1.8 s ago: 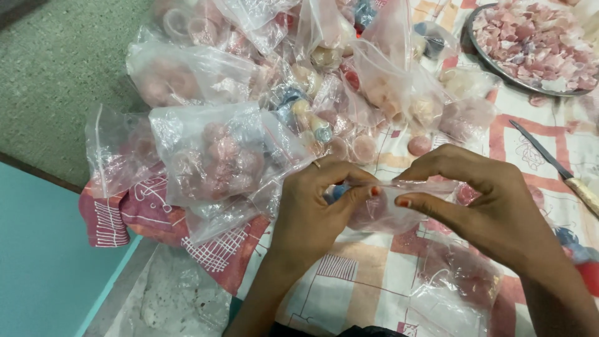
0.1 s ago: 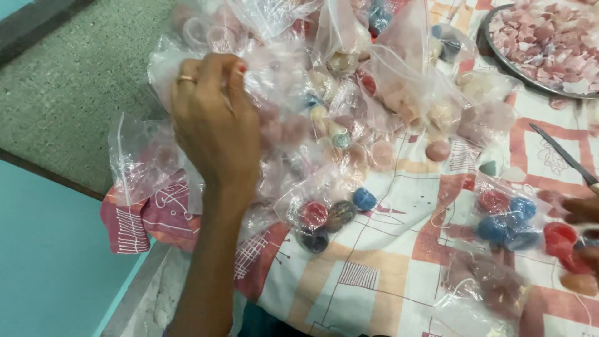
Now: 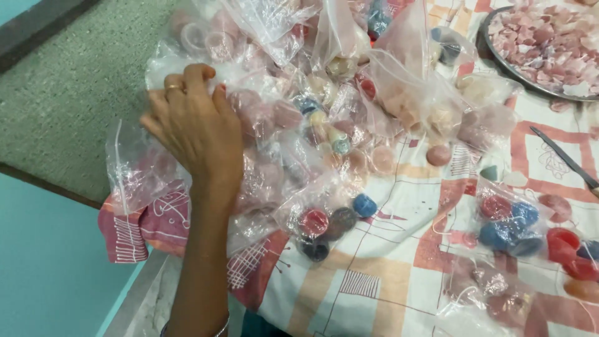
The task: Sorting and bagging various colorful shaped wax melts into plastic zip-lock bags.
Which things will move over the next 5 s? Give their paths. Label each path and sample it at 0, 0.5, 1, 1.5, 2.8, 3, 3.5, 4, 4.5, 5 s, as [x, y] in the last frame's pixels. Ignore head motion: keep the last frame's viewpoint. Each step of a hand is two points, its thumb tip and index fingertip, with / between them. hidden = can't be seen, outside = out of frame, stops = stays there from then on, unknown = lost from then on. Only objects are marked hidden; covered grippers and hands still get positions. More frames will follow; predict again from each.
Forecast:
small zip bag of dusty pink wax melts: [487, 292] [487, 292] [490, 299] [439, 260] [346, 173] [354, 172] hidden hidden hidden hidden
zip bag of blue and red wax melts: [508, 223] [508, 223] [508, 223] [508, 223] [510, 227] [509, 233] [328, 193] [313, 188] stops
zip bag of peach wax melts: [402, 103] [402, 103] [402, 103] [402, 103] [402, 103] [402, 103] [402, 103] [393, 106] [463, 152] [454, 189]
left hand: [223, 86]/[215, 76] [221, 110]/[229, 100] [386, 243]/[392, 214] [470, 296]/[417, 216] [339, 191]/[317, 161] [340, 191]/[320, 160] [332, 197]/[288, 143] [315, 184]/[307, 156] [330, 188]/[314, 156] [425, 192]/[406, 184]

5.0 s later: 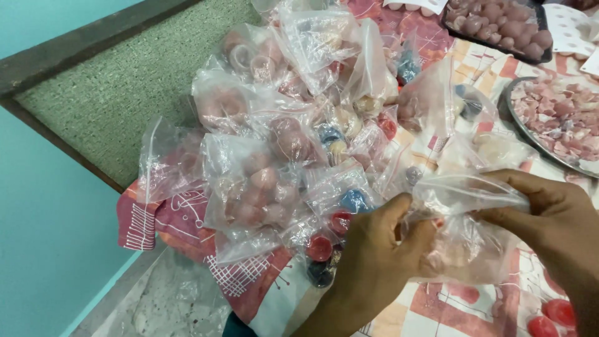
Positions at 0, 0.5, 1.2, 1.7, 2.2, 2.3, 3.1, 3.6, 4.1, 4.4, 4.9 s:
small zip bag of pink wax melts: [292, 140] [292, 140] [301, 144] [481, 216] hidden hidden hidden hidden hidden hidden hidden
zip bag of peach wax melts: [463, 234] [413, 194] [351, 207] hidden hidden hidden hidden hidden hidden hidden hidden
large zip bag of pink dome wax melts: [255, 189] [255, 189] [272, 169] [447, 239] [464, 259] [464, 259] [464, 259] hidden hidden hidden hidden
zip bag of rose wax melts: [225, 103] [225, 103] [240, 111] [406, 184] [436, 209] [436, 209] [436, 209] hidden hidden hidden hidden
zip bag of pink cup-shaped wax melts: [253, 56] [253, 56] [253, 56] [253, 56] [253, 56] [253, 56] [406, 157] [425, 177] hidden hidden hidden
large zip bag of pale wax melts: [318, 49] [318, 49] [318, 49] [318, 49] [318, 49] [318, 49] [365, 109] hidden hidden hidden hidden
zip bag of white wax melts: hidden hidden hidden hidden hidden hidden [297, 113] [334, 154] [317, 165] [344, 221] [391, 235]
zip bag of white and pink wax melts: hidden hidden hidden hidden hidden hidden [322, 36] [322, 36] [311, 82] [391, 149] [512, 161]
left hand: [440, 228]/[421, 219] [377, 192]/[361, 162] [291, 168]/[255, 129] [469, 236]/[436, 199] [382, 154]/[349, 61] [328, 122]/[288, 30] [388, 169]/[397, 161] [365, 126]/[350, 84] [305, 95]/[258, 62] [395, 157]/[379, 125] [568, 263]/[547, 206]
right hand: [481, 213]/[472, 192] [437, 141]/[428, 126] [305, 177]/[305, 124] [478, 237]/[465, 193] [481, 169]/[472, 82] [441, 148]/[432, 53] [414, 188]/[408, 171] [447, 113]/[422, 74] [299, 58]/[310, 23] [357, 117]/[359, 106] [488, 181]/[479, 167]

